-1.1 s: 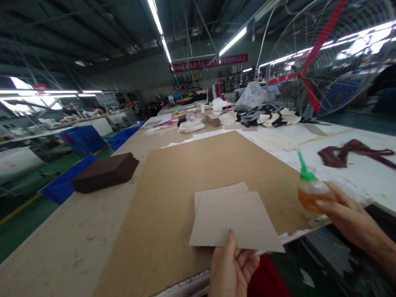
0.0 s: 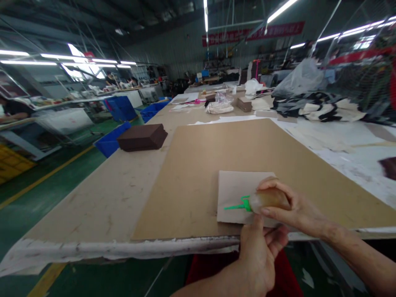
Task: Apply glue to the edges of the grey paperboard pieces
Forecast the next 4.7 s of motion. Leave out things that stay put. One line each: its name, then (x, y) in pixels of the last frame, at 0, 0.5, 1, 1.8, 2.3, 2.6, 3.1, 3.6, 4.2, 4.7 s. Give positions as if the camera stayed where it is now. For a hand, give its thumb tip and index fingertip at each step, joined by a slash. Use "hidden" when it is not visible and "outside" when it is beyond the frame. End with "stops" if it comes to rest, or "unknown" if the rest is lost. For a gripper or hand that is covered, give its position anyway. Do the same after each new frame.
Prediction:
glue bottle with green nozzle: (267, 202) (253, 201) (249, 203) (253, 207) (255, 213) (256, 217) (254, 207) (252, 191) (248, 178) (254, 189)
left hand: (257, 214)/(266, 216) (255, 211)/(264, 221) (255, 211)/(267, 219) (261, 219)/(270, 221) (260, 218)/(272, 220) (261, 219)/(274, 217) (255, 214)/(267, 221) (253, 216)/(263, 223) stops
right hand: (264, 209)/(262, 191) (250, 207)/(250, 197) (249, 210)/(247, 200) (260, 219)/(246, 191) (267, 223)/(252, 208) (271, 225)/(252, 207) (263, 213)/(251, 198) (254, 196)/(247, 184) (249, 186)/(246, 174) (257, 199)/(250, 184)

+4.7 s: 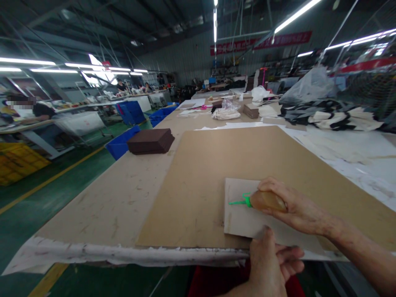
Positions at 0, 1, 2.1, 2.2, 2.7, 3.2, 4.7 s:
glue bottle with green nozzle: (267, 201) (268, 183) (305, 186) (297, 185) (275, 180) (327, 188) (379, 224)
left hand: (263, 229)/(274, 237) (264, 228)/(275, 235) (268, 227)/(279, 235) (268, 226)/(280, 234) (268, 227)/(280, 234) (270, 226)/(281, 234) (273, 227)/(281, 233)
right hand: (268, 211)/(260, 194) (266, 190)/(263, 179) (299, 193)/(297, 182) (292, 193)/(290, 181) (274, 188)/(273, 179) (319, 195)/(317, 181) (368, 231)/(354, 210)

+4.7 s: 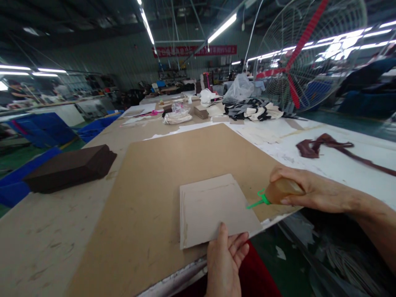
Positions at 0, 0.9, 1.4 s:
glue bottle with green nozzle: (283, 191) (301, 209) (312, 217)
right hand: (278, 199)/(270, 186) (300, 219)/(288, 201) (309, 225)/(295, 205)

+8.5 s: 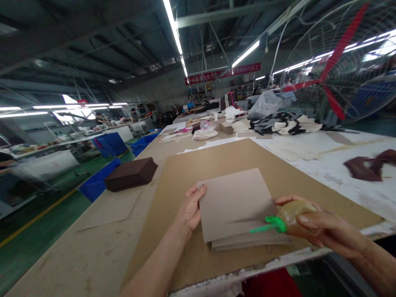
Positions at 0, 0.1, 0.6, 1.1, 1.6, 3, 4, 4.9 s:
glue bottle with green nozzle: (298, 219) (300, 225) (294, 215) (284, 213) (244, 227) (241, 221) (233, 201) (238, 206)
grey paperboard sheet: (235, 204) (237, 204) (237, 188) (236, 215) (236, 226) (239, 225) (244, 226) (245, 225)
left hand: (209, 187)/(209, 185) (210, 186)/(209, 185) (221, 216)/(221, 211) (233, 226)/(233, 222) (238, 238)/(243, 236) (241, 238)/(244, 236) (242, 242)/(243, 240) (242, 240)/(243, 240)
right hand: (298, 216)/(278, 202) (300, 221)/(276, 206) (290, 209)/(273, 197) (281, 211)/(273, 200) (240, 236)/(237, 217) (238, 228)/(235, 215) (231, 208)/(229, 199) (237, 213)/(234, 203)

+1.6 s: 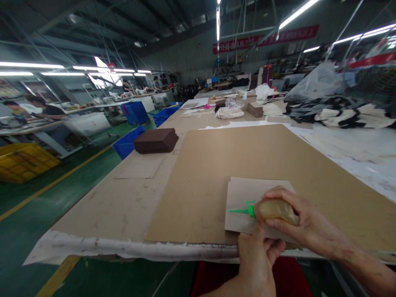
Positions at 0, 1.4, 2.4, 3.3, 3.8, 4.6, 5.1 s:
glue bottle with green nozzle: (273, 211) (269, 205) (261, 184) (268, 190) (265, 179) (324, 187) (260, 176)
grey paperboard sheet: (260, 208) (263, 207) (267, 210) (268, 209) (270, 210) (267, 207) (269, 210)
right hand: (268, 218)/(266, 200) (265, 210)/(262, 197) (258, 190)/(256, 181) (265, 196)/(263, 186) (264, 184)/(266, 181) (318, 194)/(315, 183) (257, 184)/(257, 175)

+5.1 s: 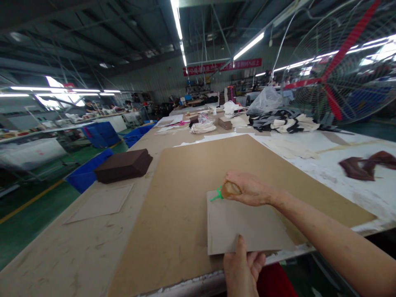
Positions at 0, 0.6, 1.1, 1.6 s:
glue bottle with green nozzle: (230, 190) (283, 187) (301, 197) (310, 202)
right hand: (229, 199)/(228, 189) (280, 195)/(276, 184) (299, 207)/(292, 194) (308, 213)/(298, 197)

